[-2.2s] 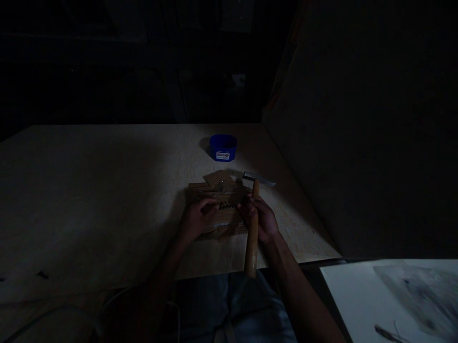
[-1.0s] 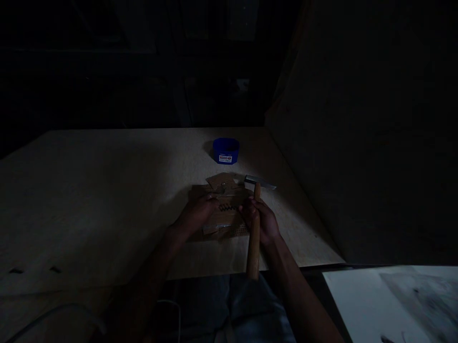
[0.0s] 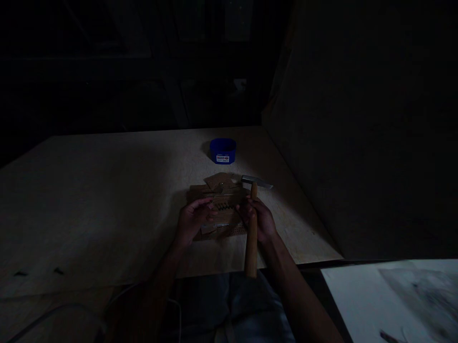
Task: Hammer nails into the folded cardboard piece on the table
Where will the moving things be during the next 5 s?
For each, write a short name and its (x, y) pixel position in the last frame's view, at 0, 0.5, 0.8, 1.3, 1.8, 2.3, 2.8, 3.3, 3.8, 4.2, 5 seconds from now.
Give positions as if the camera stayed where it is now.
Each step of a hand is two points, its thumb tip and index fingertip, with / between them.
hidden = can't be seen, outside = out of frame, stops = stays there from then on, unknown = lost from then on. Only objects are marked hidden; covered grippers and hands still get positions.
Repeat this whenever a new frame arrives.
hammer with wooden handle: (253, 219) (253, 219) (253, 220) (253, 219) (259, 217) (241, 225) (240, 227) (235, 227) (247, 227) (242, 218) (243, 219)
small dark nail: (213, 203) (216, 206) (218, 207) (218, 208) (216, 209) (217, 209) (218, 209) stops
left hand: (214, 204)/(212, 200) (216, 207)/(215, 206) (216, 209)/(218, 209) (214, 210)/(219, 209) (216, 211)/(219, 210) (216, 213)/(220, 210) (216, 213)/(221, 212) (216, 213)/(220, 216) (221, 214)/(221, 205) (221, 212)/(224, 209) (221, 213)/(222, 209)
right hand: (248, 201)/(249, 198) (248, 201)/(250, 198) (248, 201)/(250, 198) (248, 201)/(249, 198) (255, 198)/(256, 195) (234, 230)/(232, 228) (231, 231)/(229, 228) (231, 230)/(228, 227) (235, 213)/(239, 215) (235, 199)/(240, 203) (235, 201)/(240, 204)

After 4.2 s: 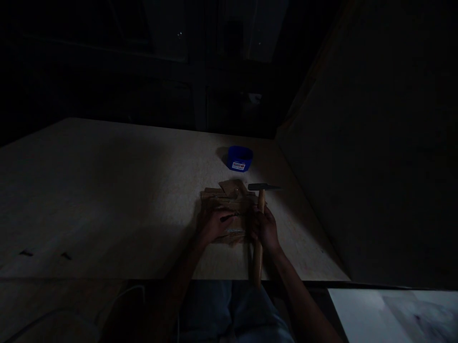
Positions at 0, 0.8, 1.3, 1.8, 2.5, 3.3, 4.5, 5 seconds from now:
hammer with wooden handle: (259, 226) (259, 228) (261, 229) (264, 233) (263, 234) (263, 234) (279, 235) (280, 236)
left hand: (234, 217)/(236, 215) (233, 218)/(234, 215) (228, 219)/(231, 213) (231, 216)/(232, 215) (229, 216)/(231, 216) (230, 216)/(231, 215) (144, 231)/(145, 221) (68, 255)/(73, 257)
right hand: (254, 207)/(257, 211) (253, 208)/(256, 213) (256, 209)/(258, 213) (259, 212)/(261, 215) (260, 212)/(261, 215) (260, 213)/(261, 215) (280, 218)/(282, 212) (279, 222)/(282, 215)

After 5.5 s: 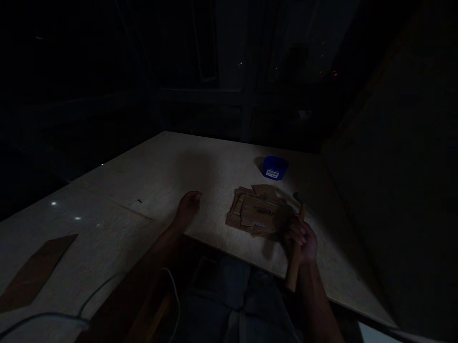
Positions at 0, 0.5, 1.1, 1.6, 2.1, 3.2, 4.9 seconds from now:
hammer with wooden handle: (298, 239) (296, 237) (292, 234) (291, 235) (290, 236) (276, 229) (289, 224)
small dark nail: (197, 204) (255, 201) (258, 204) (257, 207) (256, 208) (256, 208) (263, 211)
right hand: (299, 222)/(303, 220) (297, 219)/(301, 220) (291, 217)/(292, 215) (289, 218)/(290, 215) (288, 218)/(287, 215) (267, 228)/(267, 230) (288, 207)/(292, 211)

